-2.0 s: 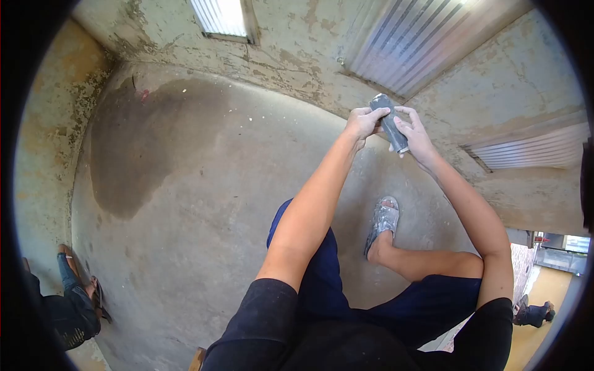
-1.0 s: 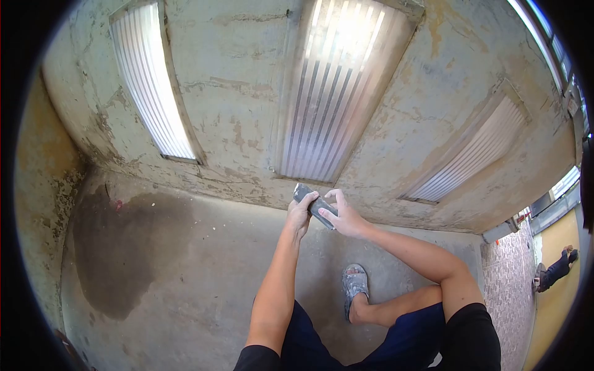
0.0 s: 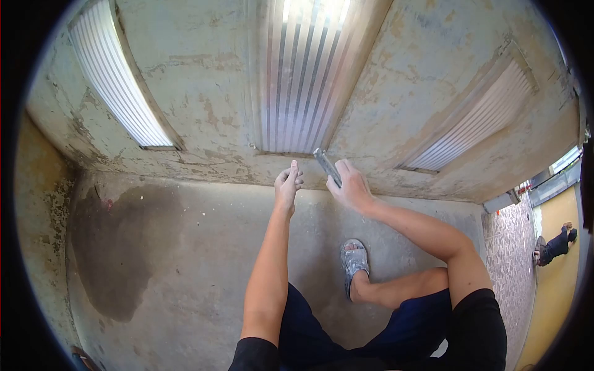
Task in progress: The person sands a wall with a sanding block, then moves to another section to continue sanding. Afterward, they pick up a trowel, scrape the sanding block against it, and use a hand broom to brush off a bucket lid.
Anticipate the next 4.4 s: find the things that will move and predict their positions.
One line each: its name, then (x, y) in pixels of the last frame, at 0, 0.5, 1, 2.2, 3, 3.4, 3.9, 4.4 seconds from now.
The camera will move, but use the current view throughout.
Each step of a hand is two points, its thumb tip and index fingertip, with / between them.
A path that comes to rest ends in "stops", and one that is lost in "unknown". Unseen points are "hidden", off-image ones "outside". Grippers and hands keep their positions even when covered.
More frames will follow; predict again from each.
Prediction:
dark gray sanding block: (329, 169) (392, 77) (380, 101) (343, 163) (351, 152) (346, 157) (346, 161) (344, 156)
left hand: (294, 162)/(299, 169) (306, 167)/(304, 172) (303, 168)/(301, 173) (312, 174)/(305, 177) stops
right hand: (331, 177)/(337, 171) (383, 72)/(395, 77) (372, 100)/(381, 106) (336, 163)/(344, 170) (344, 153)/(351, 158) (342, 163)/(351, 162) (341, 165)/(350, 166) (341, 161)/(347, 162)

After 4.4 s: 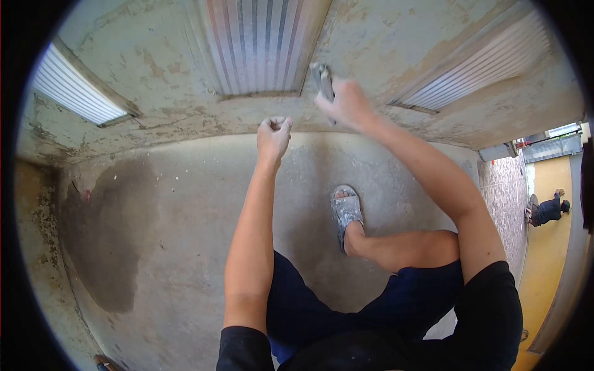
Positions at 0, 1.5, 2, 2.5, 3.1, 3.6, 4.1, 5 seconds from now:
dark gray sanding block: (326, 91) (332, 77) (327, 99) (321, 102) (403, 41) (402, 77) (411, 85) (399, 92)
left hand: (290, 118)/(283, 121) (289, 120)/(284, 125) (301, 120)/(294, 124) (298, 119)/(291, 123) (287, 121)/(281, 124) (292, 123)/(286, 126) (296, 124)/(290, 127) (307, 125)/(301, 127)
right hand: (322, 97)/(329, 97) (325, 87)/(336, 82) (323, 107)/(333, 102) (317, 110)/(328, 105) (393, 31)/(400, 43) (394, 70)/(403, 74) (402, 83)/(409, 88) (390, 90)/(397, 93)

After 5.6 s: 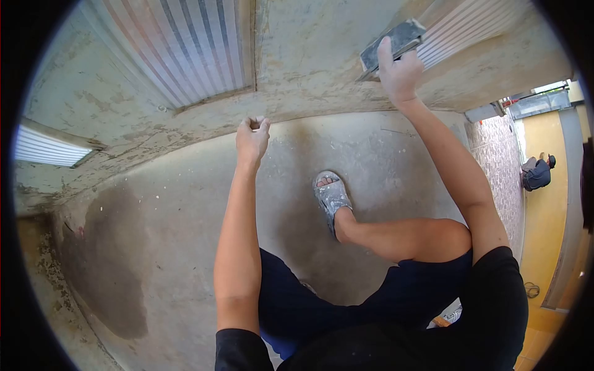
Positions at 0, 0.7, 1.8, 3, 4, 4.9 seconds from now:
dark gray sanding block: (393, 45) (346, 97) (289, 130) (221, 193) (192, 194) (133, 154)
left hand: (267, 121)/(262, 123) (273, 121)/(266, 122) (265, 163)/(257, 147) (223, 249)/(209, 244) (225, 246)/(213, 241) (222, 240)/(189, 230)
right hand: (380, 41)/(389, 44) (342, 97)/(352, 98) (286, 133)/(291, 120) (215, 199)/(217, 177) (189, 194)/(192, 180) (129, 156)/(141, 136)

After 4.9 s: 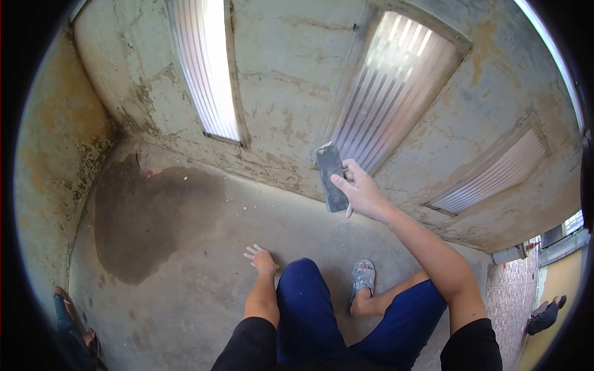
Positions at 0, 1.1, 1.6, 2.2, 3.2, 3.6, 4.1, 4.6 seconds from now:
dark gray sanding block: (331, 177) (328, 194) (340, 199) (334, 193) (294, 235) (282, 259) (292, 264) (295, 259)
left hand: (276, 267)/(256, 245) (313, 201)/(332, 204) (338, 205)/(341, 207) (332, 205)/(334, 198) (268, 278)/(243, 262) (277, 294)/(258, 266) (276, 293)/(260, 266) (270, 296)/(256, 268)
right hand: (336, 177)/(336, 173) (331, 190)/(336, 187) (340, 199)/(347, 194) (329, 198)/(341, 200) (289, 235)/(295, 228) (281, 262)/(282, 246) (290, 269)/(294, 256) (292, 262)/(295, 254)

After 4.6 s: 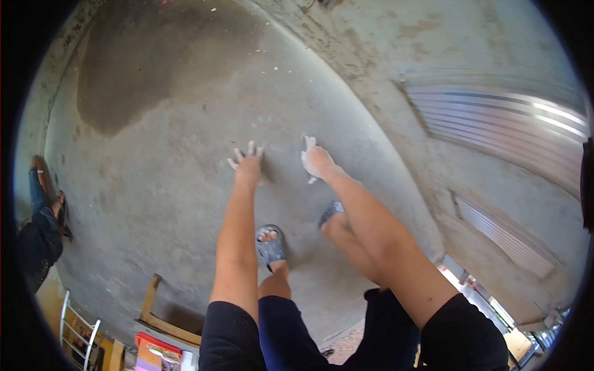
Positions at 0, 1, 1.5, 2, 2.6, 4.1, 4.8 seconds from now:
dark gray sanding block: (307, 156) outside outside hidden hidden hidden (546, 282)
left hand: (262, 186)/(260, 147) outside outside unknown
right hand: (303, 159)/(310, 150) outside unknown

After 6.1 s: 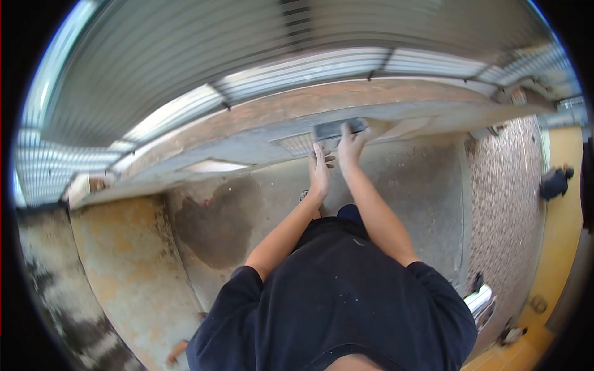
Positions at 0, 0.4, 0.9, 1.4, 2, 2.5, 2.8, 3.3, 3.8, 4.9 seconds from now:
dark gray sanding block: (340, 129) (323, 131) (264, 147) (231, 153) (255, 143) (256, 142) (210, 154) (227, 148) (249, 143) (248, 150)
left hand: (314, 146)/(325, 148) (302, 133)/(308, 137) (244, 151)/(251, 153) (212, 161)/(218, 161) (230, 152)/(231, 153) (239, 145)/(240, 147) (191, 159)/(199, 161) (206, 154)/(216, 154) (227, 151)/(236, 150) (229, 157)/(236, 157)
right hand: (346, 124)/(362, 124) (329, 126)/(327, 125) (332, 123)/(330, 125) (331, 128)/(332, 127) (330, 126)/(331, 127) (330, 127)/(331, 129) (330, 128)/(332, 130) (333, 130)/(334, 133) (345, 144)/(339, 140) (360, 146)/(355, 141)

